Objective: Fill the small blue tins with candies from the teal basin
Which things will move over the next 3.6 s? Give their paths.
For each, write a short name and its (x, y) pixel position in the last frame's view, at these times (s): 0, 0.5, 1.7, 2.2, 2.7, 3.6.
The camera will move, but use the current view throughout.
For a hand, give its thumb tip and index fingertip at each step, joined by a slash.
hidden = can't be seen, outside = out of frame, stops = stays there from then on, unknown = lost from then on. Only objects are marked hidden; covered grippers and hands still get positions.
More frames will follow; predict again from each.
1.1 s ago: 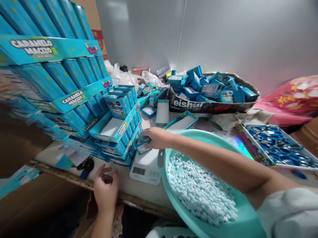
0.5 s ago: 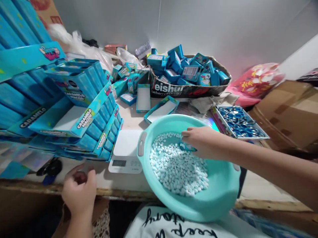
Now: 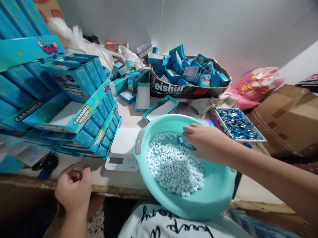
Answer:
small blue candy tin: (185, 142) (194, 144) hidden hidden hidden (125, 132)
left hand: (88, 164)/(79, 161) (88, 164)/(81, 161) (143, 172)/(146, 168) (143, 171)/(147, 167) (133, 182)/(137, 181) (93, 180)/(90, 177)
right hand: (194, 143)/(191, 142) (203, 147)/(201, 146) unknown

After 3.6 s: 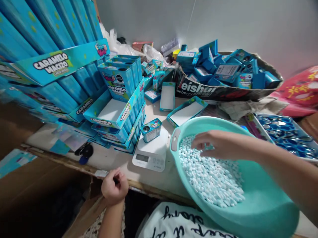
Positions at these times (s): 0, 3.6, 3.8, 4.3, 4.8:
left hand: (121, 172)/(119, 169) (119, 176)/(122, 171) (120, 171)/(119, 168) (121, 171)/(118, 168) (149, 155)/(149, 148)
right hand: (200, 151)/(190, 150) (180, 147)/(176, 151) (208, 184)/(198, 171) (212, 171)/(208, 172) (209, 157)/(206, 156)

